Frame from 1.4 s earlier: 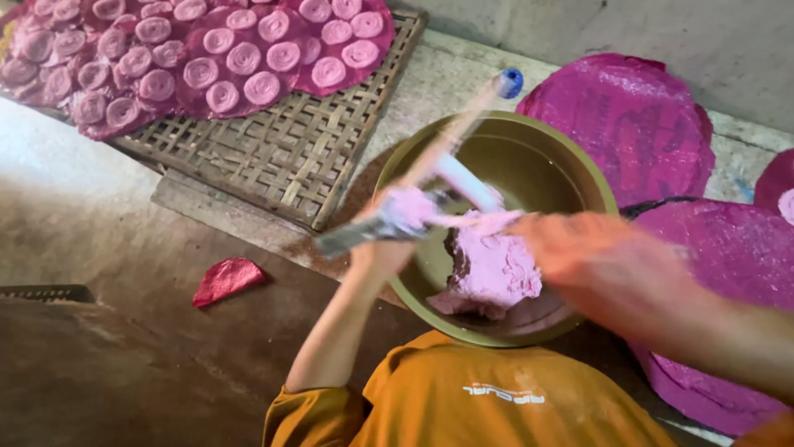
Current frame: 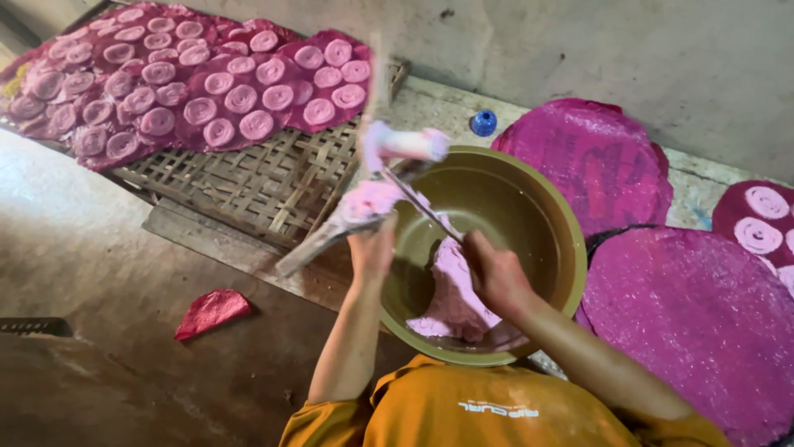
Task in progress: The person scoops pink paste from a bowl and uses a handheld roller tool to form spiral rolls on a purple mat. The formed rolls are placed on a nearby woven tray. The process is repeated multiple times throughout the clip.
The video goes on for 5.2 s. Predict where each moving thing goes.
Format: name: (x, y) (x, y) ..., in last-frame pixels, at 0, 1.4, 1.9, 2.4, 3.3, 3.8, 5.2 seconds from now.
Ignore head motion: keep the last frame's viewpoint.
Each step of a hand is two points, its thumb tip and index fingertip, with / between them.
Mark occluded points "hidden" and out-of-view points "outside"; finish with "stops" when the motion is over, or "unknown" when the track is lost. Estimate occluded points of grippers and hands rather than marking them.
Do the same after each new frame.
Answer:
dough press barrel with dark handles and orange tube: (362, 209) (392, 202) (398, 201) (375, 189) (405, 235) (371, 214) (499, 318)
wooden press plunger with white rod: (382, 134) (416, 116) (403, 110) (397, 123) (475, 189) (401, 143) (670, 320)
flat metal spatula knife: (424, 206) (420, 186) (447, 198) (435, 210) (450, 233) (439, 219) (407, 275)
left hand: (393, 212)/(387, 200) (417, 199)/(397, 176) (418, 200)/(403, 179) (401, 196)/(393, 175) (426, 255)/(430, 224) (401, 202)/(375, 168) (524, 354)/(528, 313)
right hand: (459, 248)/(462, 239) (473, 233)/(459, 197) (487, 230)/(472, 205) (471, 239)/(459, 214) (494, 239)/(492, 231) (489, 236)/(468, 205) (654, 332)/(676, 252)

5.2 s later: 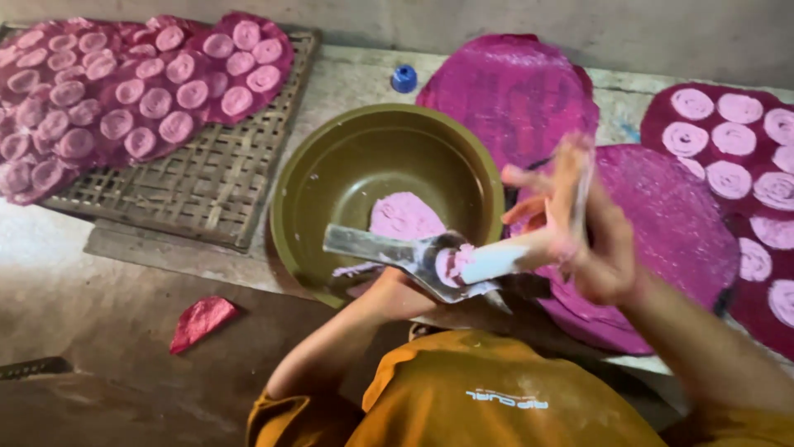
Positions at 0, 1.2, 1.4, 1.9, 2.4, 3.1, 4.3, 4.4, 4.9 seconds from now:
dough press barrel with dark handles and orange tube: (437, 263) (681, 228) (690, 232) (688, 229) (587, 264) (556, 230) (553, 218) (545, 223) (586, 221)
wooden press plunger with white rod: (561, 230) (745, 254) (758, 263) (749, 250) (640, 241) (596, 219) (596, 206) (585, 209) (630, 205)
olive green plastic bowl: (387, 209) (354, 183) (342, 181) stops
round black tray with purple mat: (639, 248) (639, 248) (639, 248) (608, 247) (595, 246) stops
left hand: (465, 292)/(465, 251) (456, 240)/(442, 201) (502, 234)/(493, 207) (518, 255)/(493, 233) (532, 177)/(561, 151) (495, 155)/(510, 160) (489, 137)/(507, 142) (477, 145)/(497, 149) (514, 142)/(538, 144)
right hand: (549, 246)/(554, 157) (708, 347)/(698, 298) (707, 345)/(698, 293) (705, 326)/(688, 272) (676, 279)/(638, 308) (634, 246)/(624, 285) (635, 234)/(624, 272) (627, 238)/(617, 279) (673, 232)/(666, 275)

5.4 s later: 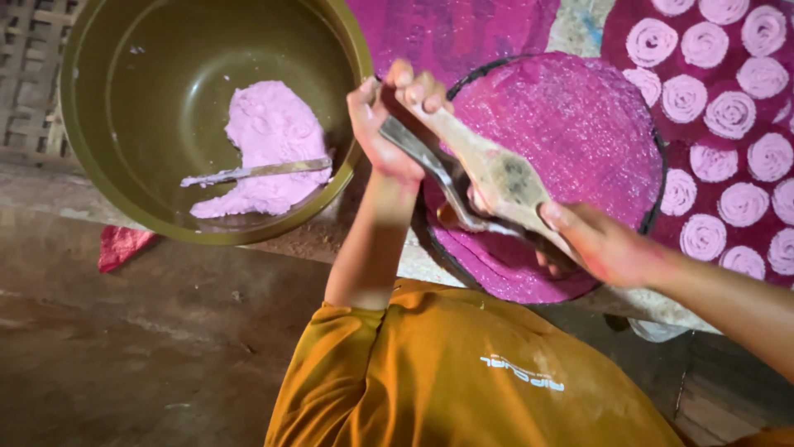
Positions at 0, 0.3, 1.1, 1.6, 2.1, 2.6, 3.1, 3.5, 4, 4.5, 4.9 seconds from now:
dough press barrel with dark handles and orange tube: (459, 196) (508, 230) (595, 211) (584, 170) (628, 197) (648, 212) (665, 214) (669, 213) (668, 215) (641, 201) (505, 218)
wooden press plunger with white rod: (506, 180) (555, 213) (662, 218) (633, 172) (685, 207) (710, 235) (723, 240) (727, 240) (726, 242) (698, 218) (545, 206)
round black tray with purple mat: (541, 176) (541, 176) (541, 176) (541, 176) (541, 176) (541, 176) (541, 176) (541, 176) (532, 189) (527, 188) (538, 191)
left hand: (367, 81)/(397, 89) (425, 113)/(455, 119) (529, 183)/(549, 173) (499, 178)/(507, 153) (481, 185)/(486, 160) (472, 193)/(479, 168) (331, 101)/(341, 74) (422, 168)/(442, 133) (455, 215)/(468, 188) (438, 183)/(429, 156) (429, 149)/(486, 121)
right hand: (549, 206)/(538, 253) (600, 238)/(585, 287) (711, 263)/(648, 282) (664, 218)/(612, 227) (708, 267)/(628, 247) (728, 299)/(637, 265) (735, 302)/(649, 257) (739, 303)/(650, 259) (734, 306)/(650, 255) (710, 283)/(629, 250) (584, 243)/(551, 269)

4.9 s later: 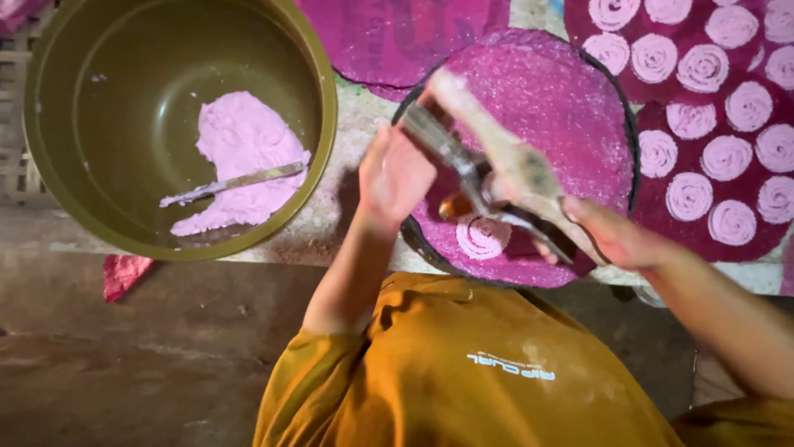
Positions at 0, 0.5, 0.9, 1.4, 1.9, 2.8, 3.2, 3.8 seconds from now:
dough press barrel with dark handles and orange tube: (478, 189) (436, 169) (432, 170) (427, 167) (438, 149) (416, 155) (484, 169) (462, 166)
wooden press plunger with white rod: (524, 171) (472, 153) (468, 150) (466, 145) (472, 126) (458, 134) (520, 148) (525, 141)
left hand: (382, 127)/(441, 90) (359, 95)/(386, 107) (341, 88)/(371, 103) (334, 75)/(367, 90) (339, 50)/(372, 69) (321, 55)/(349, 74) (407, 79)/(429, 90) outside/(393, 34)
right hand: (565, 204)/(537, 235) (512, 173)/(514, 203) (508, 172)/(516, 206) (510, 166)/(517, 202) (512, 144)/(512, 175) (497, 151)/(499, 185) (564, 163)/(574, 210) (588, 173)/(580, 212)

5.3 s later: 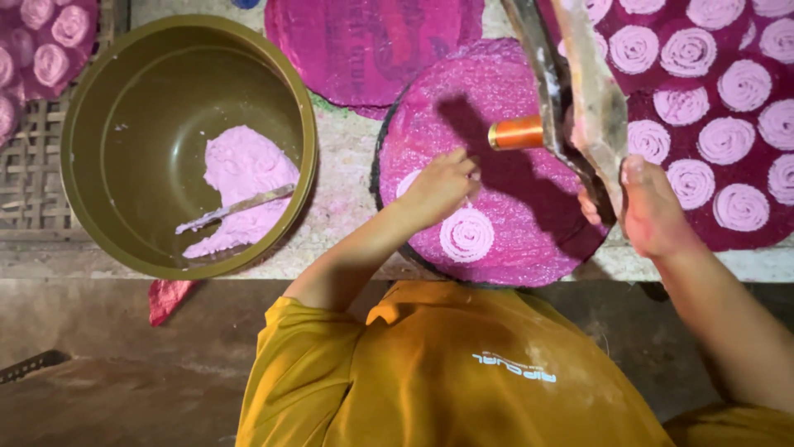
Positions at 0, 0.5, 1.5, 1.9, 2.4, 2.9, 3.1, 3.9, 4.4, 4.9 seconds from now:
dough press barrel with dark handles and orange tube: (552, 124) (617, 132) (638, 139) (636, 136) (627, 137) (609, 138) (466, 172) (134, 299) (6, 248) (33, 237)
wooden press plunger with white rod: (599, 118) (666, 137) (690, 149) (683, 145) (675, 145) (655, 138) (529, 138) (311, 402) outside outside
left hand: (473, 191)/(473, 186) (435, 147)/(442, 141) (347, 119)/(351, 110) (264, 136)/(257, 128) (416, 187)/(429, 164) (424, 163)/(432, 116) (506, 181)/(504, 117) (187, 319)/(205, 303) (41, 226)/(11, 215) (53, 205)/(16, 202)
right hand: (638, 158)/(588, 173) (700, 178)/(622, 185) (714, 198)/(642, 196) (709, 194)/(637, 191) (700, 199)/(627, 202) (671, 191)/(604, 186) (580, 213)/(594, 162) (351, 421)/(372, 364) (178, 212)/(164, 186) (225, 191)/(224, 178)

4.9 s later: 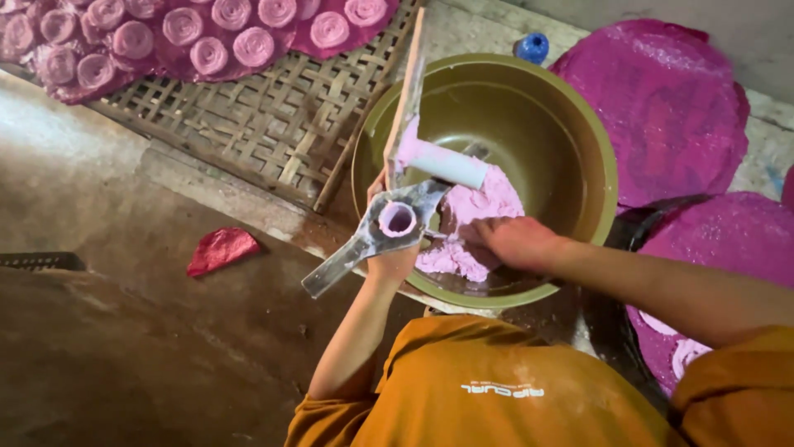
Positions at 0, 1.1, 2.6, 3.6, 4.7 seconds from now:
dough press barrel with dark handles and orange tube: (395, 221) (394, 219) (464, 226) (466, 183) (658, 361)
wooden press plunger with white rod: (407, 139) (401, 140) (536, 168) (485, 87) outside
flat metal spatula knife: (444, 236) hidden (555, 239) (531, 193) (543, 267)
left hand: (427, 204)/(410, 189) (424, 209)/(402, 195) (500, 240)/(477, 191) (490, 172)/(459, 141) (687, 401)/(686, 364)
right hand: (491, 241)/(484, 226) (535, 214)/(515, 207) (639, 278)/(619, 254) (548, 228)/(542, 192) outside

